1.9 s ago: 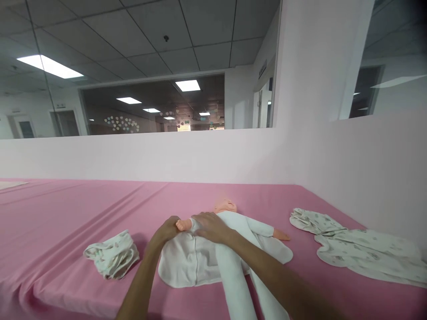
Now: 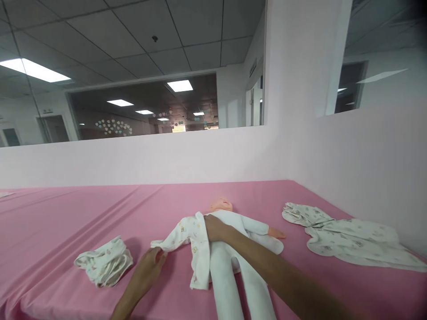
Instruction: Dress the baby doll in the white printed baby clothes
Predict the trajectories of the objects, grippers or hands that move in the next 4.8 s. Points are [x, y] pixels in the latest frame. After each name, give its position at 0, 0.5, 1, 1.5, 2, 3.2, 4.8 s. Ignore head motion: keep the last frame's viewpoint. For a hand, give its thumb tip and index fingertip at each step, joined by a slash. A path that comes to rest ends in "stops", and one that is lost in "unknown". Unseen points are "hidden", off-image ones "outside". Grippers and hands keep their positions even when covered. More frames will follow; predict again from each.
white printed baby shirt: [197, 243] [202, 244] [204, 241] [209, 236] [250, 246] [251, 247] hidden
baby doll with white body: [229, 242] [229, 241] [229, 241] [224, 240] [218, 243] [220, 245] [228, 255]
right hand: [200, 234]/[201, 234] [273, 252]/[276, 258] [276, 271]/[277, 273] [279, 263]/[282, 261] [312, 227]/[307, 226] [258, 217]/[261, 215] unknown

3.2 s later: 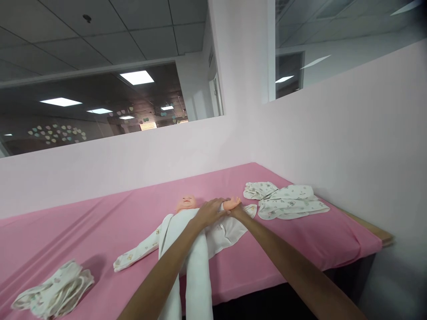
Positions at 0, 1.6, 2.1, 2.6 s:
white printed baby shirt: [217, 231] hidden [204, 237] [206, 236]

